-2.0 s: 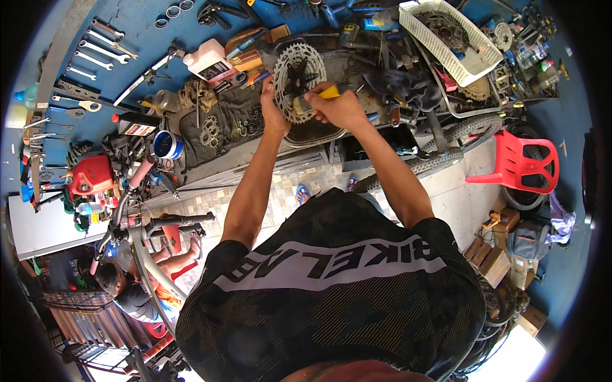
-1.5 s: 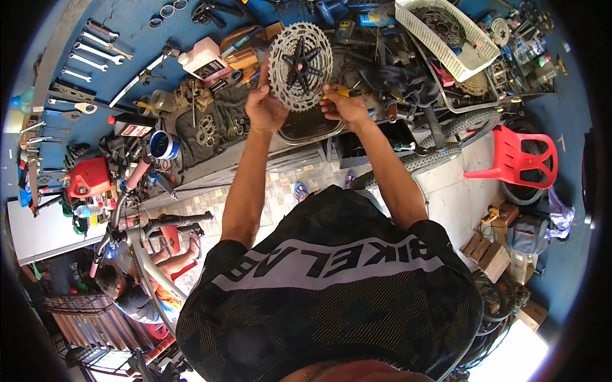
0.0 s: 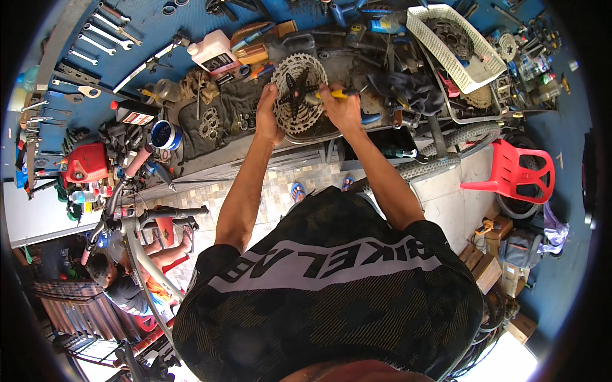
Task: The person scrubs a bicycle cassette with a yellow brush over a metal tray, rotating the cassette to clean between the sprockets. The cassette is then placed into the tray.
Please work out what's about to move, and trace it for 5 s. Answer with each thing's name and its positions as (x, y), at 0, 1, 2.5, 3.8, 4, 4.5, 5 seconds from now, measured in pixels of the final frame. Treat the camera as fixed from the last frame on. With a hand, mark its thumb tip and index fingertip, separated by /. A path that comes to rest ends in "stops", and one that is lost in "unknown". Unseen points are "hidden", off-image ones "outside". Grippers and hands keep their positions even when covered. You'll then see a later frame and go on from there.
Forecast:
silver bicycle cassette: (298, 94) (297, 97) (296, 96) (290, 92) (286, 90) (294, 96) (297, 94)
yellow-handled brush: (332, 95) (341, 100) (326, 100) (356, 94) (347, 112) (325, 108) (333, 98)
left hand: (271, 84)/(284, 81) (273, 89)/(282, 86) (278, 86)/(283, 83) (267, 93)/(276, 81) (256, 91)/(270, 78) (273, 93)/(282, 82) (277, 95)/(280, 80)
right hand: (322, 87)/(326, 94) (326, 95)/(335, 103) (315, 97)/(319, 98) (348, 87)/(345, 96) (341, 106)/(351, 105) (322, 106)/(322, 101) (332, 89)/(328, 98)

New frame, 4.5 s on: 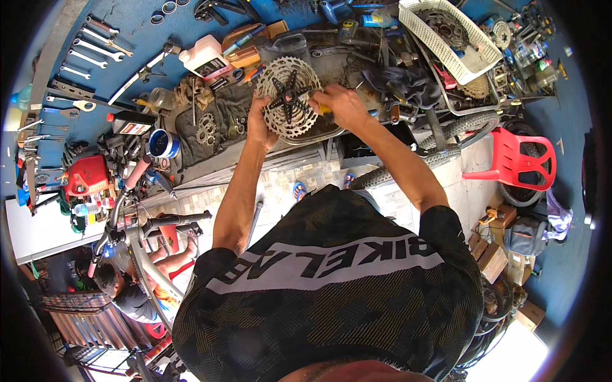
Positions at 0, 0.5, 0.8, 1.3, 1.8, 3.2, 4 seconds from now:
silver bicycle cassette: (288, 97) (291, 95) (285, 92) (297, 90) (301, 92) (282, 87) (294, 88)
yellow-handled brush: (320, 107) (328, 97) (345, 108) (314, 123) (328, 103) (354, 97) (318, 93)
left hand: (267, 96)/(275, 84) (271, 98)/(273, 82) (266, 100)/(269, 82) (284, 95)/(283, 86) (287, 94)/(287, 83) (252, 97)/(265, 77) (273, 95)/(276, 79)
right hand: (317, 105)/(317, 100) (327, 87)/(323, 96) (335, 101)/(340, 106) (307, 121)/(311, 113) (312, 106)/(316, 104) (343, 100)/(345, 94) (305, 102)/(307, 96)

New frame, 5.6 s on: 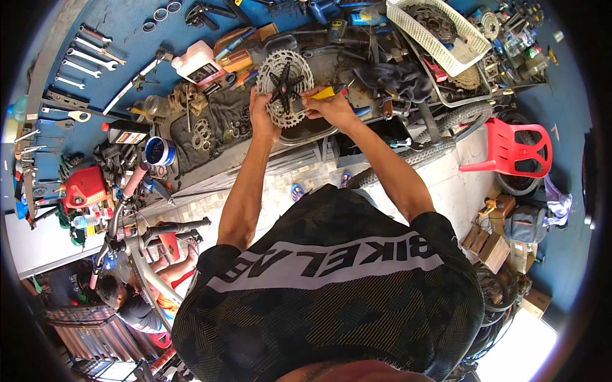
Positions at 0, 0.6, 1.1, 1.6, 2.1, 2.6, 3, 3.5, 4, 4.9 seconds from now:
silver bicycle cassette: (285, 89) (289, 85) (292, 87) (275, 80) (286, 83) (289, 81) (291, 79) (293, 84) (284, 78) (271, 93)
yellow-handled brush: (320, 95) (313, 94) (322, 88) (335, 109) (330, 105) (316, 114) (315, 102) (310, 97) (337, 103) (336, 102)
left hand: (272, 93)/(271, 78) (275, 90)/(274, 77) (274, 95)/(272, 80) (248, 92)/(258, 72) (265, 88)/(270, 73) (265, 90)/(276, 74) (271, 88)/(272, 72) (275, 92)/(274, 78) (261, 91)/(269, 73) (244, 94)/(260, 85)
right hand: (305, 102)/(305, 97) (304, 102)/(304, 95) (308, 96)/(305, 92) (328, 112)/(328, 100) (310, 101)/(313, 105) (304, 108)/(309, 109) (295, 92)/(299, 99) (289, 97)/(300, 101) (318, 96)/(319, 100) (323, 102)/(329, 99)

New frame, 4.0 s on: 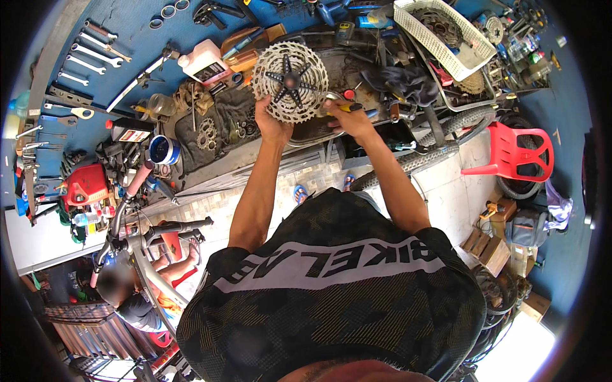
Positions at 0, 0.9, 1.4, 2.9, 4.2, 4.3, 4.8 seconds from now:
silver bicycle cassette: (291, 82) (277, 98) (289, 98) (293, 101) (296, 103) (288, 101) (296, 90)
yellow-handled brush: (343, 108) (341, 107) (322, 91) (323, 89) (323, 103) (335, 100) (320, 116)
left hand: (267, 95)/(275, 77) (250, 98)/(266, 89) (271, 101)/(279, 92) (275, 99)/(280, 88) (279, 99)/(271, 90) (271, 100)/(268, 90) (286, 95)/(283, 78)
right hand: (324, 101)/(325, 105) (329, 107)/(334, 104) (308, 92)/(318, 102) (310, 97)/(325, 101) (317, 101)/(318, 96) (327, 103)/(329, 97) (307, 111)/(311, 112)

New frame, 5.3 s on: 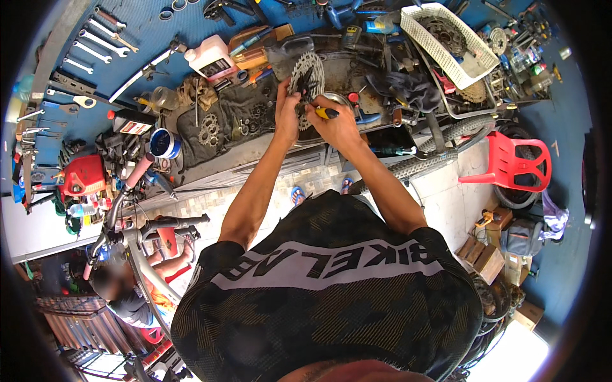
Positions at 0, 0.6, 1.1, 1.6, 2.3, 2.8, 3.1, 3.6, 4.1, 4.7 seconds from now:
silver bicycle cassette: (306, 90) (300, 90) (307, 101) (307, 98) (308, 98) (298, 100) (303, 104) (299, 104) (297, 103) (301, 101)
yellow-handled brush: (320, 112) (344, 106) (336, 93) (318, 106) (351, 97) (349, 93) (337, 81) (360, 91) (359, 108) (331, 88)
left hand: (296, 95)/(295, 79) (284, 90)/(286, 78) (283, 76)/(285, 86) (291, 71)/(297, 80) (293, 72)/(289, 80) (269, 78)/(293, 82) (277, 82)/(286, 87) (264, 79)/(292, 83) (264, 71)/(289, 80) (280, 70)/(295, 79)
right hand: (308, 107)/(313, 106) (328, 106)/(328, 106) (325, 88)/(325, 97) (311, 95)/(317, 93) (337, 94)/(338, 97) (343, 87)/(344, 93) (324, 79)/(328, 87) (346, 84)/(350, 88) (348, 106)/(353, 105) (315, 88)/(319, 83)

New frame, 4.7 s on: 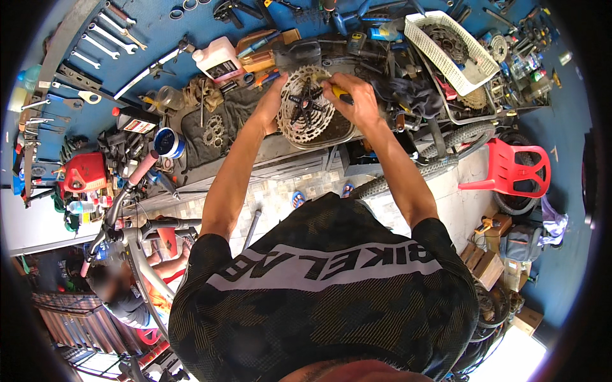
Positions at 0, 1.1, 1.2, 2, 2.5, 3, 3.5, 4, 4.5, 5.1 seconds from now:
silver bicycle cassette: (306, 104) (312, 102) (314, 99) (317, 87) (309, 85) (306, 94) (303, 98) (308, 98) (308, 96) (312, 103)
yellow-handled brush: (337, 92) (340, 84) (326, 97) (328, 97) (355, 103) (353, 126) (359, 109) (328, 79) (334, 80) (347, 71)
left hand: (286, 73)/(300, 83) (287, 73)/(307, 83) (286, 71)/(308, 81) (279, 76)/(305, 77) (268, 75)/(295, 69) (290, 94)/(291, 75) (279, 76)/(290, 82) (302, 85)/(300, 79) (302, 86)/(301, 76) (306, 90)/(301, 79)
right hand: (321, 91)/(325, 86) (323, 82)/(321, 87) (320, 88)/(320, 92) (320, 90)/(319, 102) (347, 95)/(341, 94) (341, 127)/(348, 121) (346, 103)/(350, 102) (318, 72)/(323, 69) (324, 74)/(329, 71) (331, 66)/(336, 68)

